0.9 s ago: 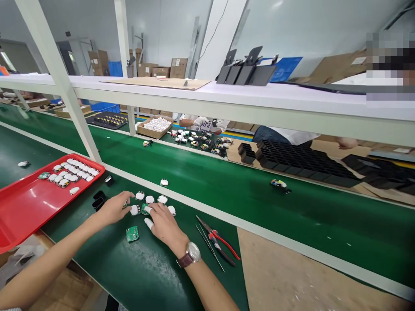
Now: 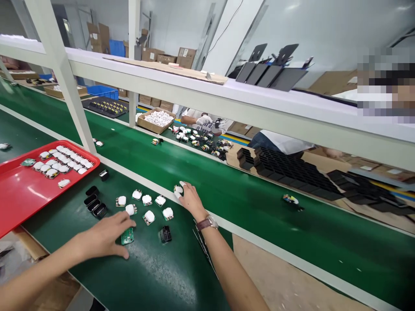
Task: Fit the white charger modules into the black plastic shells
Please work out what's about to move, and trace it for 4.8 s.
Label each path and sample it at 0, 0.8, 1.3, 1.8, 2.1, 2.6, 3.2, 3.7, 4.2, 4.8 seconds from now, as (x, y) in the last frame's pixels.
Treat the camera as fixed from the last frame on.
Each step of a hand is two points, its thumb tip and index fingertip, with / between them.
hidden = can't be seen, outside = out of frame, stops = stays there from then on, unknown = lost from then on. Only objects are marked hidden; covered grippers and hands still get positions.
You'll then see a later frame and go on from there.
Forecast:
black plastic shell: (165, 234) (165, 232) (168, 237) (166, 240) (166, 240) (162, 246) (169, 247) (170, 248) (166, 250) (166, 251)
white charger module: (178, 190) (180, 238) (187, 241) (178, 241) (177, 241) (173, 242) (174, 243) (175, 244) (172, 247) (171, 248)
metal tweezers: (200, 244) (200, 244) (200, 244) (200, 244) (200, 244) (200, 244) (200, 244) (184, 253) (183, 250) (182, 247)
white charger module: (127, 236) (129, 226) stops
left hand: (126, 243)/(134, 224) (162, 248)/(169, 223) (168, 244)/(172, 219) (165, 244)/(175, 224) (165, 244)/(175, 224) (165, 252)/(174, 225) (166, 250)/(176, 246) (170, 252)/(176, 247) (171, 260)/(177, 232) (168, 256)/(178, 232)
right hand: (179, 191)/(178, 185) (182, 248)/(180, 229) (191, 249)/(190, 232) (183, 250)/(183, 228) (182, 250)/(179, 229) (181, 256)/(176, 240) (194, 257)/(192, 239) (199, 270)/(190, 261) (198, 271)/(188, 272) (196, 265)/(193, 274)

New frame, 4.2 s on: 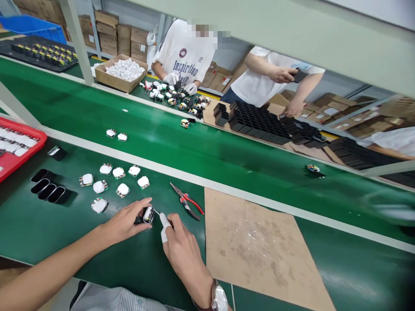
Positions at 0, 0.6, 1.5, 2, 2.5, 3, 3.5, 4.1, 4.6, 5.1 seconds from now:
black plastic shell: (144, 216) (140, 215) (140, 213) (138, 212) (144, 212) (140, 215) (152, 214) (160, 173) (158, 153) (158, 153)
white charger module: (148, 213) (144, 212) (143, 210) (141, 210) (146, 209) (145, 213) (154, 212) (162, 170) (159, 150) (159, 150)
metal tweezers: (158, 214) (156, 212) (155, 212) (154, 211) (168, 211) (173, 216) (181, 223) stops
white charger module: (122, 136) (122, 136) (122, 136) (122, 136) (122, 136) (122, 136) (122, 136) (122, 136) (212, 163) (161, 179)
white charger module: (111, 133) (111, 133) (111, 133) (111, 133) (111, 133) (111, 133) (111, 133) (111, 133) (111, 133) (158, 186)
left hand: (148, 225)/(152, 199) (145, 222)/(152, 199) (143, 221)/(155, 199) (143, 220)/(155, 198) (146, 223)/(155, 215) (144, 221)/(148, 210) (147, 220)/(148, 224) (143, 166)/(137, 165) (121, 150)/(117, 141) unknown
right hand: (172, 229)/(164, 231) (171, 223)/(168, 232) (171, 220)/(168, 229) (172, 221)/(167, 230) (182, 219)/(172, 211) (155, 222)/(147, 213) (157, 222)/(150, 211) (184, 223)/(179, 213) (204, 166)/(209, 157) (155, 187)/(156, 178)

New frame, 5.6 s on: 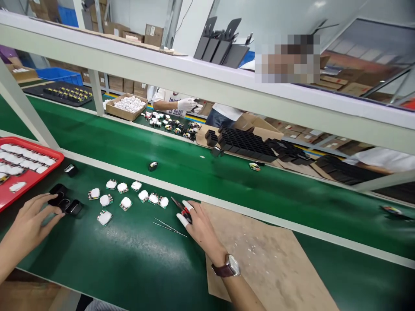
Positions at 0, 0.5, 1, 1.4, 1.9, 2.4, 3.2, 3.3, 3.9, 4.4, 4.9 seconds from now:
black plastic shell: (64, 205) (60, 204) (137, 221) (141, 224) (147, 229) (141, 233) stops
white charger module: (163, 202) (157, 221) (151, 236) (153, 229) (161, 226) (151, 235) (146, 233) stops
left hand: (59, 214)/(60, 211) (62, 214)/(60, 213) (139, 230)/(137, 227) (133, 228)/(146, 209) (145, 240)/(151, 211) (148, 244)/(148, 219) (146, 241)/(149, 223) (146, 241)/(149, 223) (146, 238)/(150, 223) stops
right hand: (181, 214)/(181, 202) (159, 221)/(155, 213) (154, 241)/(150, 226) (158, 236)/(153, 221) (161, 231)/(163, 213) (157, 244)/(154, 225) (152, 241)/(149, 221) (151, 240)/(149, 220) (151, 235)/(148, 221) (152, 235)/(147, 221) (156, 239)/(149, 220)

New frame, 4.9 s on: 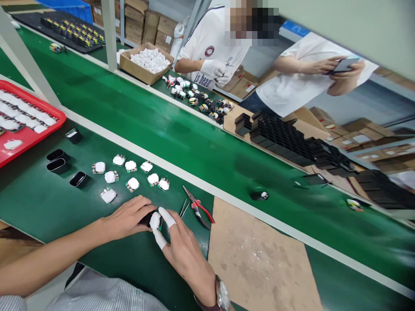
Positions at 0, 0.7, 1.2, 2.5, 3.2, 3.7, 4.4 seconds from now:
metal tweezers: (185, 208) (185, 208) (185, 208) (185, 208) (185, 208) (163, 218) (161, 219)
white charger module: (155, 220) (156, 220) (152, 221) (151, 219) (146, 215) (154, 216) (150, 216)
left hand: (152, 226)/(158, 210) (150, 223)/(156, 210) (150, 224)/(157, 209) (150, 226)/(158, 209) (146, 222)/(156, 207) (145, 220)/(150, 219) (144, 222)/(148, 210)
right hand: (162, 230)/(158, 210) (157, 228)/(157, 209) (159, 232)/(158, 216) (156, 227)/(153, 215) (156, 226)/(156, 215) (176, 229)/(168, 224) (176, 236)/(167, 242)

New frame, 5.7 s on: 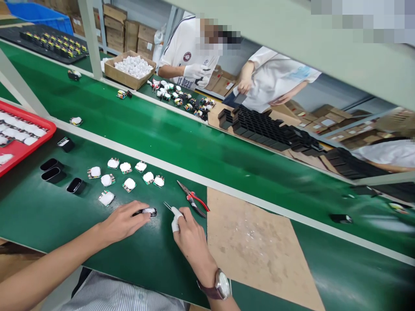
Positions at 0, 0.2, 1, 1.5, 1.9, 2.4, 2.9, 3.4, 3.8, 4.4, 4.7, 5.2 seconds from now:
metal tweezers: (171, 208) (170, 207) (176, 197) (180, 198) stops
black plastic shell: (147, 213) (149, 212) (168, 148) (210, 165) stops
black plastic shell: (75, 187) (75, 187) (75, 187) (75, 187) (75, 187) (82, 184) (141, 215) (141, 215) (141, 215) (142, 212) (137, 210) (146, 212)
white charger module: (149, 211) (151, 210) (169, 146) (211, 163) stops
white charger module: (159, 181) (159, 181) (159, 181) (159, 181) (159, 181) (157, 205) (160, 204) (160, 206) (161, 209) (163, 223) (158, 219) (155, 217)
white charger module: (76, 121) (76, 121) (76, 121) (76, 121) (76, 121) (76, 121) (146, 142) (116, 144) (96, 157) stops
left hand: (146, 218)/(150, 217) (147, 216)/(148, 217) (150, 152)/(144, 152) (109, 134)/(102, 128) (71, 189)/(69, 188) (93, 190)/(90, 191) (146, 164)/(146, 154) (123, 149)/(121, 137) (133, 214)/(143, 194) (145, 216)/(156, 194) (144, 218)/(148, 194) (143, 217)/(153, 196)
right hand: (182, 222)/(175, 222) (179, 215)/(172, 208) (187, 218)/(177, 210) (181, 214)/(180, 204) (166, 195)/(164, 186) (164, 210)/(155, 200) (164, 210)/(163, 196) (163, 212)/(164, 200) (167, 213)/(161, 204) (169, 231)/(171, 215) (163, 226)/(161, 212) (159, 225)/(156, 212)

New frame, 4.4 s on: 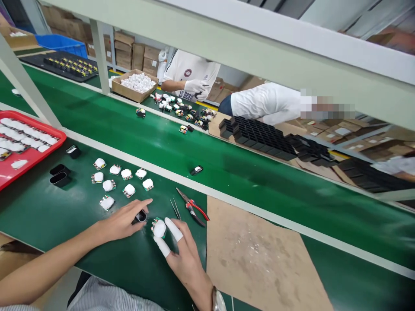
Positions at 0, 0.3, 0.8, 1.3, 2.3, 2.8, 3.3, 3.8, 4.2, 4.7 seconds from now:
metal tweezers: (175, 208) (175, 208) (175, 208) (175, 208) (175, 208) (172, 210) (176, 213) (176, 213) (176, 213) (159, 220)
white charger module: (159, 228) (154, 224) (151, 222) (149, 221) (145, 218) stops
left hand: (143, 221)/(153, 200) (142, 223)/(147, 200) (141, 222)/(151, 201) (141, 222)/(152, 202) (140, 225)/(151, 203) (145, 221)/(150, 212) (143, 220)/(148, 198) stops
right hand: (165, 236)/(166, 219) (159, 231)/(156, 217) (155, 230)/(151, 216) (155, 230)/(151, 214) (148, 228)/(144, 221) (179, 217)/(174, 206) (149, 223)/(144, 211) (153, 223)/(145, 218) (157, 223)/(153, 210) (172, 234)/(165, 234)

